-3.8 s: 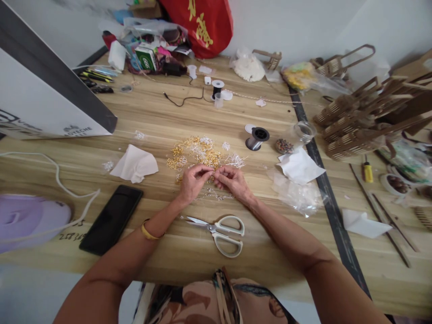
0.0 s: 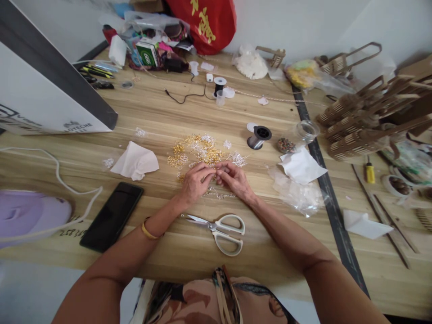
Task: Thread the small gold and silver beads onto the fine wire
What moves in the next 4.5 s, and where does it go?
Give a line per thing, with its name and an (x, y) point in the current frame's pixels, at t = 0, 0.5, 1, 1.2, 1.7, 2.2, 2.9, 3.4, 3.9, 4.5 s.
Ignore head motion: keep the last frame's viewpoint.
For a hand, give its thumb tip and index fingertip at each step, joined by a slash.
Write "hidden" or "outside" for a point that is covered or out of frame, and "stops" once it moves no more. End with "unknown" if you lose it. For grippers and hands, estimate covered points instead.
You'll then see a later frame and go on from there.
right hand: (218, 172)/(216, 168) (218, 173)/(217, 171) (217, 173)/(218, 174) (218, 173)/(218, 174) (218, 175)/(215, 173) (220, 173)/(218, 175) (220, 170)/(219, 171) (217, 174)/(216, 173) (221, 176)/(219, 180) (229, 165)/(226, 168)

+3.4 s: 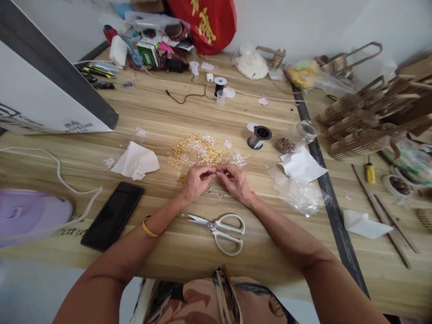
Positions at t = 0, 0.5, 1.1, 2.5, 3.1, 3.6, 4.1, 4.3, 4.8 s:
left hand: (215, 175)/(217, 175) (215, 175)/(218, 177) (217, 176)/(220, 178) (215, 171)/(211, 181) (213, 170)/(209, 179) (199, 150)/(203, 156) (200, 158)/(203, 160) (203, 160)/(203, 164) (200, 158)/(202, 160)
right hand: (218, 174)/(216, 173) (221, 176)/(220, 180) (229, 165)/(226, 168) (216, 176)/(214, 177) stops

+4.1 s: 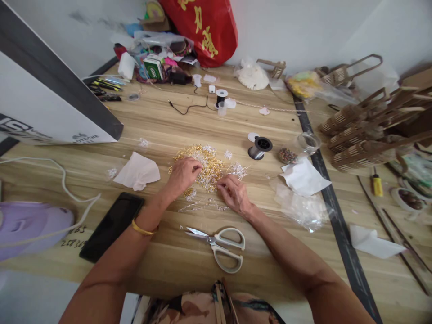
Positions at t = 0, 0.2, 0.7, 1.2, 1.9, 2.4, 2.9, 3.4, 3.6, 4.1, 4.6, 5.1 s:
fine beading wire: (217, 184) (217, 184) (217, 183) (217, 184) (217, 184) (217, 183) (217, 183) (218, 180) (221, 178) (224, 176) stops
small bead: hidden hidden hidden hidden hidden hidden (204, 167) (211, 173) (215, 173) (219, 173) stops
left hand: (201, 169)/(203, 171) (203, 170)/(204, 174) (201, 169)/(202, 170) (207, 174)/(207, 176) (203, 170)/(203, 173) (206, 173)/(206, 177) (205, 169)/(204, 170) (213, 175)/(211, 174) (215, 177)/(216, 174) stops
right hand: (219, 187)/(216, 187) (219, 187)/(216, 187) (219, 187)/(217, 187) (219, 187)/(217, 187) (219, 187)/(217, 187) (219, 186)/(217, 188) (219, 186)/(217, 187) (221, 183)/(220, 185) (223, 181)/(222, 183) (227, 179)/(226, 181) stops

